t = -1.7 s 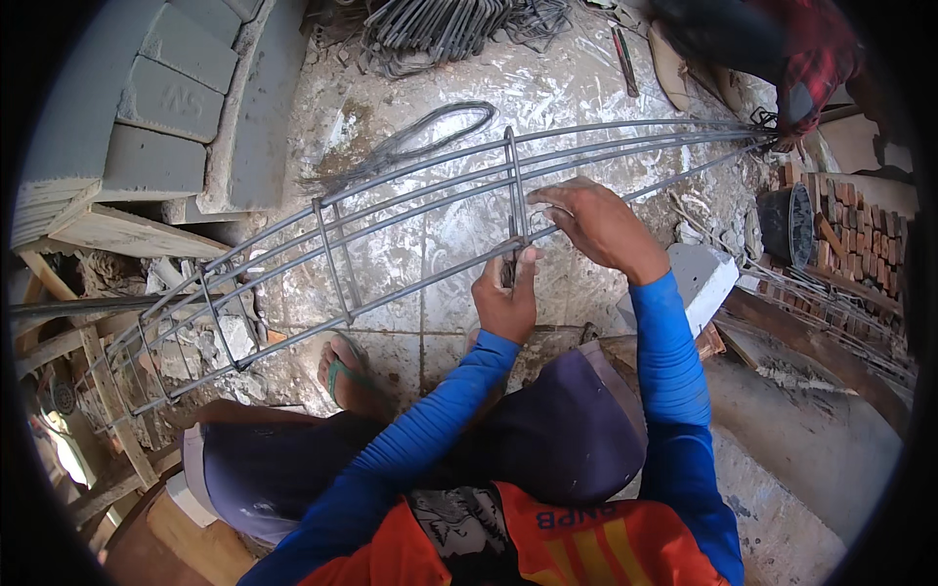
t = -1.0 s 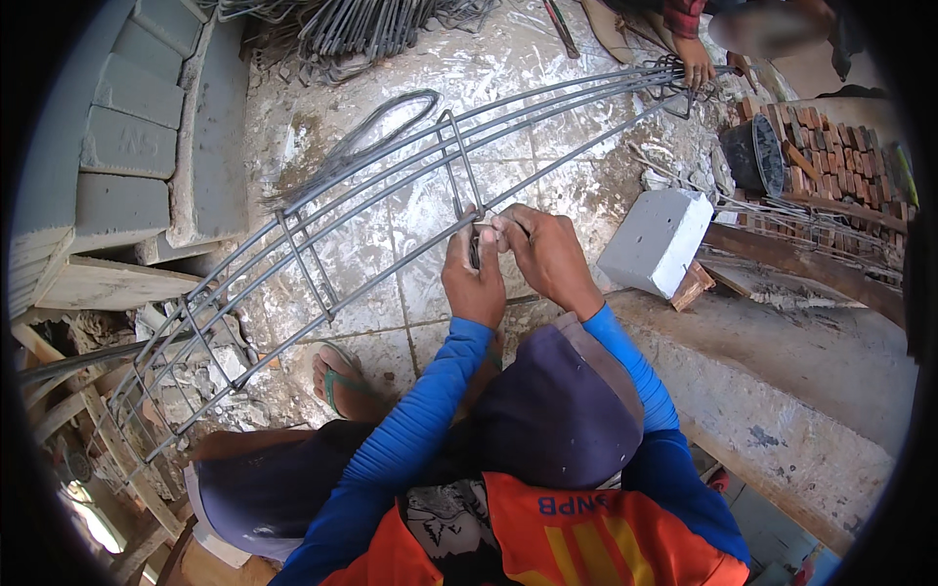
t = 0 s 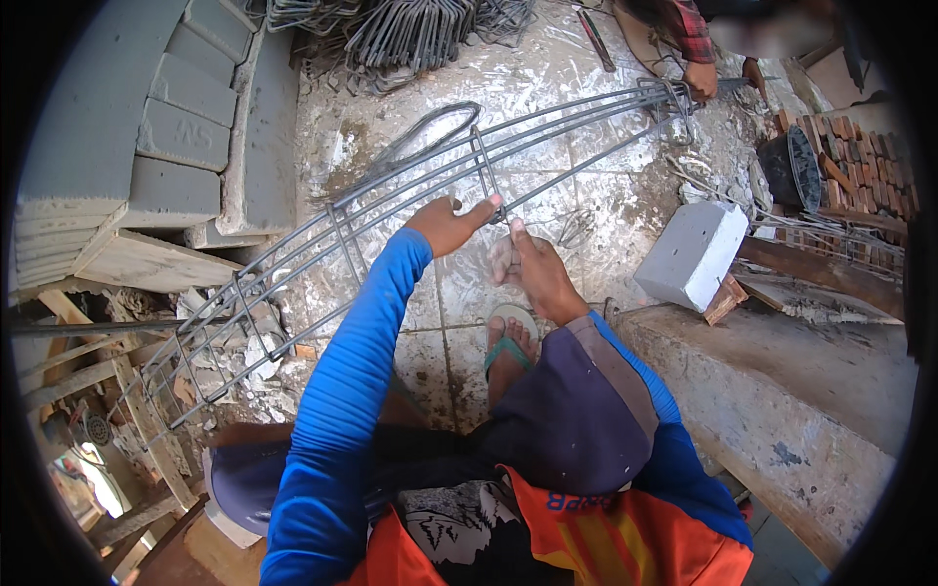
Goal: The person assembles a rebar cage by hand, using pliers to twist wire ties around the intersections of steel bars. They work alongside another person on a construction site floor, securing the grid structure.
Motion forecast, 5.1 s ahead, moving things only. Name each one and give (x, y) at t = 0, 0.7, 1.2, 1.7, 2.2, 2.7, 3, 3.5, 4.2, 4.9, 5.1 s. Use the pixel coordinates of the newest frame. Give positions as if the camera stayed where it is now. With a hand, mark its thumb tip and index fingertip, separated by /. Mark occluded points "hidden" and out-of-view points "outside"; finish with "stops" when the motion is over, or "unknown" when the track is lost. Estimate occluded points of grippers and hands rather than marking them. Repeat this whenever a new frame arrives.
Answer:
long steel pliers: hidden (553, 309) (566, 279) (688, 237) (634, 220) (594, 218) (566, 241) (547, 233) (547, 250) (571, 241) (555, 256)
thin tie wire: (509, 234) (531, 279) stops
left hand: (491, 199)/(455, 212) (501, 183)/(484, 192) (495, 176)/(478, 186) (581, 192)/(553, 186) (629, 153)/(648, 202) (602, 200)/(574, 207) (495, 196)/(474, 205) (517, 187)/(502, 211) (511, 194)/(500, 214) (536, 192)/(524, 211) (528, 192)/(516, 210)
right hand: (513, 230)/(508, 252) (559, 239)/(547, 241) (581, 295)/(583, 272) (683, 255)/(671, 247) (682, 261)/(687, 232) (579, 273)/(593, 226) (592, 284)/(584, 237) (586, 273)/(556, 236) (569, 284)/(583, 235) (601, 266)/(608, 238) (579, 276)/(574, 273)

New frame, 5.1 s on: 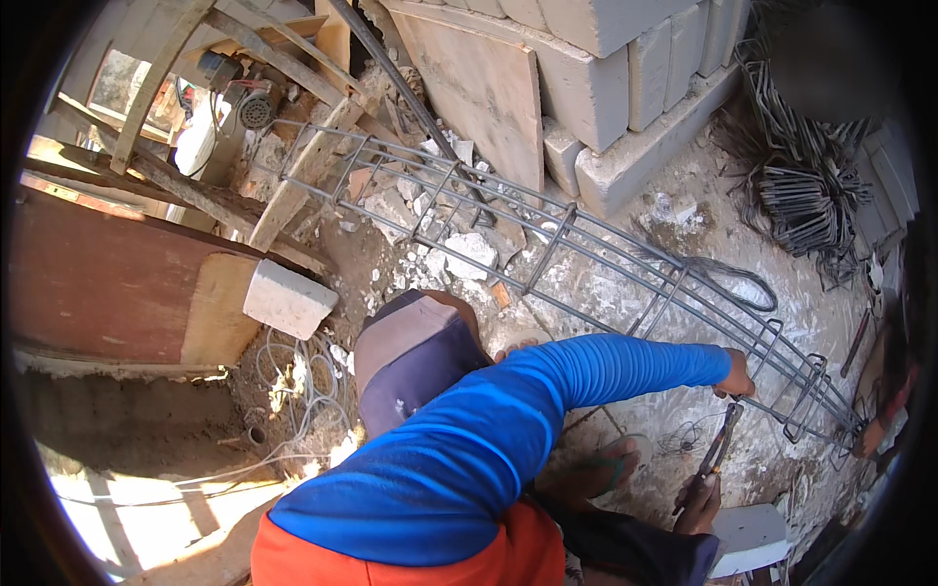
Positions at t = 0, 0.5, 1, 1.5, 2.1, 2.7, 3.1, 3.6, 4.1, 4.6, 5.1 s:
long steel pliers: (714, 451) (707, 445) (708, 441) (724, 444) (699, 442) (703, 439) (686, 439) (683, 455) (691, 465) (672, 484) (672, 484)
thin tie wire: (683, 437) (683, 437) (683, 437) (683, 437) (683, 437) (683, 437) (683, 437) (691, 404) (661, 401) (688, 431) (689, 441)
left hand: (749, 397)/(728, 395) (748, 388)/(726, 388) (753, 384)/(731, 388) (749, 384)/(727, 384) (751, 383)/(726, 382) (741, 378)/(722, 382) (742, 379)/(720, 381) (716, 429)/(708, 407) (682, 418)/(672, 422) (706, 448)/(712, 448) (702, 453)/(702, 457)
right hand: (709, 479)/(706, 472) (674, 471)/(674, 471) (693, 467)/(687, 468) (697, 475)/(731, 474) (690, 465)/(665, 456) (687, 469)/(700, 465) (661, 459)/(665, 447) (677, 470)/(663, 461) (672, 482)/(685, 473) (738, 448)/(723, 438) (759, 446)/(746, 433)

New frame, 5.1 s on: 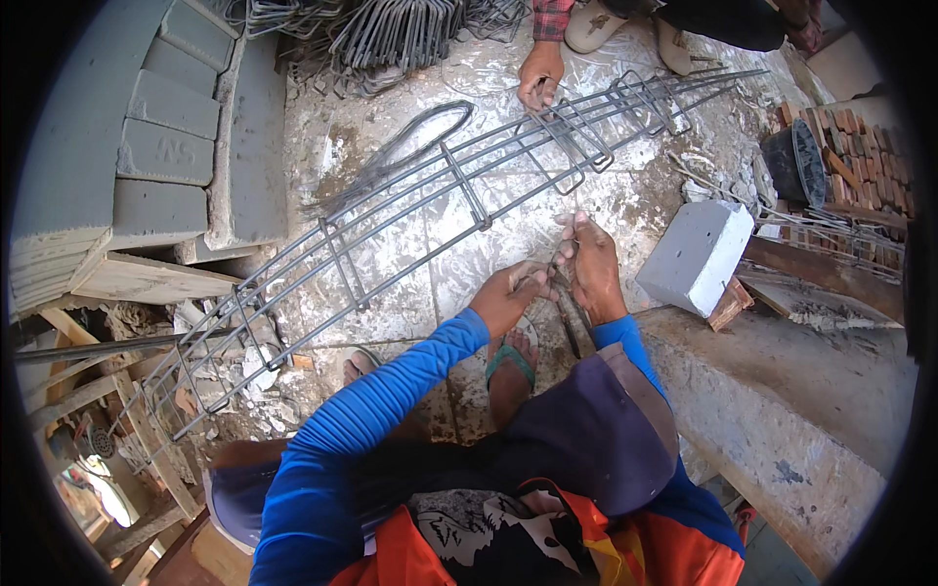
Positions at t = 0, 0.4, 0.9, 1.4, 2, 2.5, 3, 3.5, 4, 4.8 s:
thin tie wire: (539, 272) (532, 256) (546, 199) (574, 187) (589, 188) (584, 192) (587, 192) (585, 188) (579, 185) (593, 190)
rectangular steel stirrup: (548, 154) (547, 150) (547, 146) (547, 146) (555, 142) (565, 143) (574, 142) (570, 140) (555, 142) (561, 137)
left hand: (539, 281)/(549, 279) (531, 275)/(542, 270) (548, 216)/(557, 208) (583, 189)/(572, 171) (584, 178)/(578, 178) (574, 192)/(569, 171) (584, 193)/(580, 187) stops
right hand: (582, 213)/(560, 219) (585, 178)/(589, 167) (595, 173)/(600, 161) (593, 154)/(588, 149) (619, 190)/(611, 188) (615, 176)/(605, 171) (616, 181)/(606, 176) (590, 175)/(580, 176) (603, 149)/(610, 145) (603, 199)/(604, 183)

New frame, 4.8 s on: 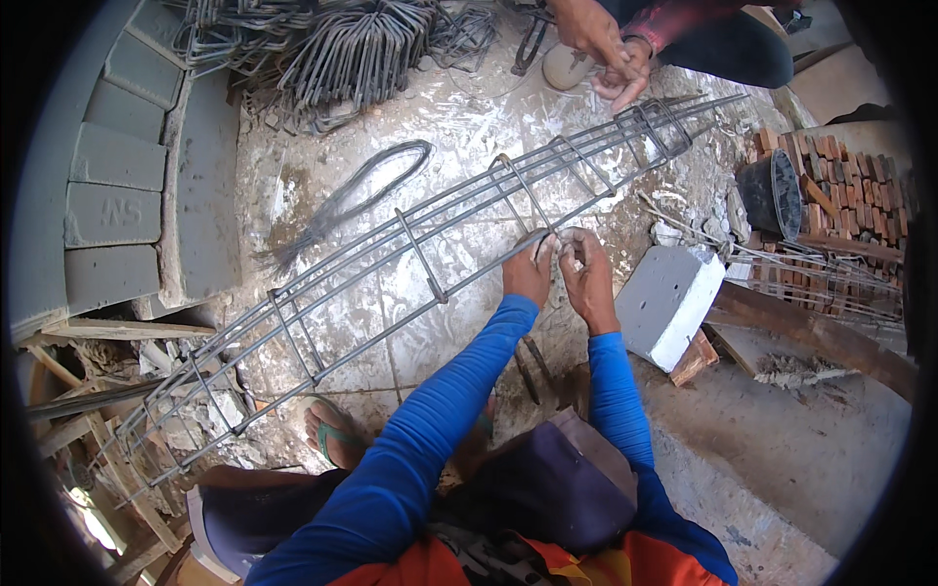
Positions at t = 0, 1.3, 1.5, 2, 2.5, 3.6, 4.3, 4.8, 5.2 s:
long steel pliers: (531, 369) (521, 347) (541, 354) (568, 297) (570, 283) (565, 269) (570, 265) (567, 272) (548, 262)
left hand: (548, 238)/(541, 230) (537, 222)/(536, 228) stops
right hand: (564, 250)/(566, 232) (517, 357)/(542, 339) (533, 372)/(554, 357) (570, 306)/(567, 271) (579, 289)/(574, 260) (575, 291)/(596, 251) (580, 301)/(605, 278) (581, 291)/(587, 269) (543, 286)/(544, 287)

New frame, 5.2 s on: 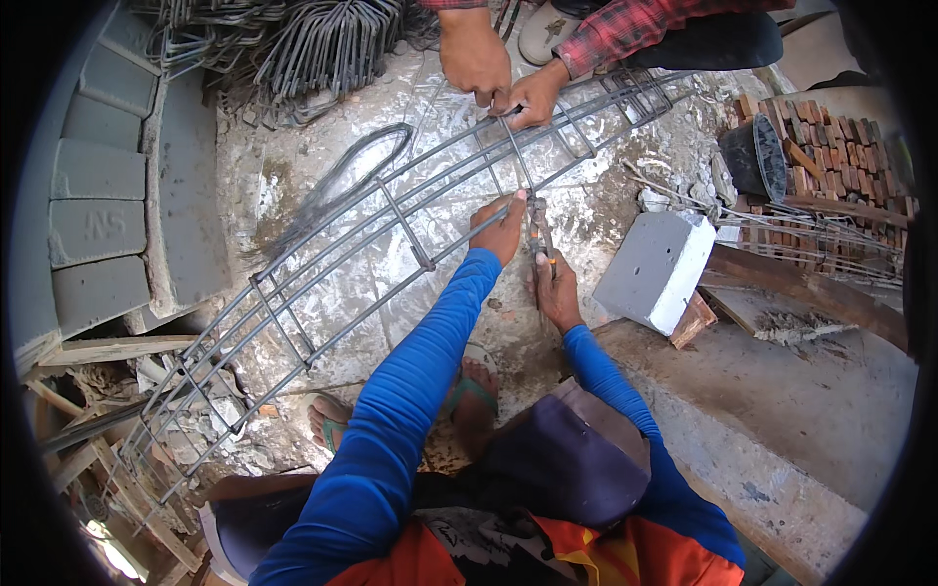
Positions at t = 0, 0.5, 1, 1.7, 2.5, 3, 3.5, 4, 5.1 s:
long steel pliers: (539, 234) (571, 233) (545, 257) (537, 257) (547, 273) (543, 309) (510, 323) (537, 314) (537, 314)
thin tie wire: hidden hidden hidden hidden (531, 233) (509, 279) (461, 294) (485, 297) (370, 255)
left hand: (522, 194)/(520, 202) (517, 188)/(516, 195) (518, 191)/(516, 198) (512, 186)/(505, 194) (535, 210)/(538, 211) (524, 280)/(515, 278) (459, 296)/(459, 312) (472, 313)/(476, 305) (384, 278)/(373, 251)
right hand: (535, 260)/(536, 262) (588, 258)/(609, 239) (550, 283)/(543, 288) (539, 280)/(530, 288) (539, 293)/(523, 293) (539, 332)/(529, 334) (530, 348)/(534, 336) (545, 339)/(554, 320) (381, 205)/(373, 169)

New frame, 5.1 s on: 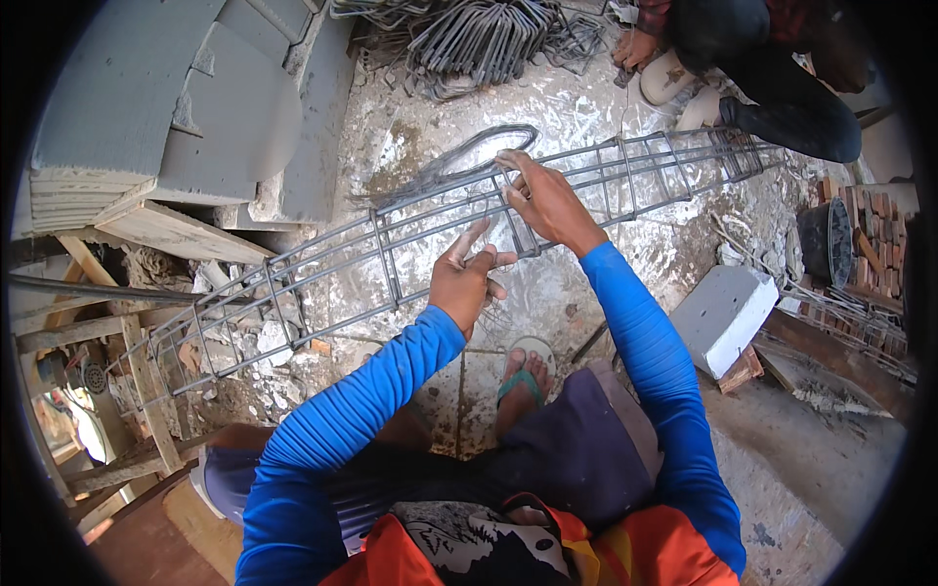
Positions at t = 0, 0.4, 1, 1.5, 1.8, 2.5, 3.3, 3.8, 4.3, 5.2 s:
thin tie wire: (488, 223) (481, 195) (504, 175) (518, 180) (510, 184) (514, 178) (505, 176) (497, 175) (499, 169) (500, 164)
left hand: (495, 246)/(488, 222) (497, 221)/(486, 195) (518, 200)/(489, 195) (516, 210)/(481, 174) (518, 206)/(493, 179) (505, 193)/(493, 188) (505, 194)/(494, 188) (508, 190)/(499, 189) (513, 188)/(503, 186) (560, 78)/(547, 62)
right hand: (508, 184)/(507, 153) (469, 168)/(483, 161) (521, 142)/(520, 126) (535, 179)/(534, 170) (524, 184)/(522, 173) (539, 180)/(546, 174) (537, 178)/(530, 162) (502, 170)/(491, 165) (504, 158)/(499, 144) (535, 170)/(515, 165)

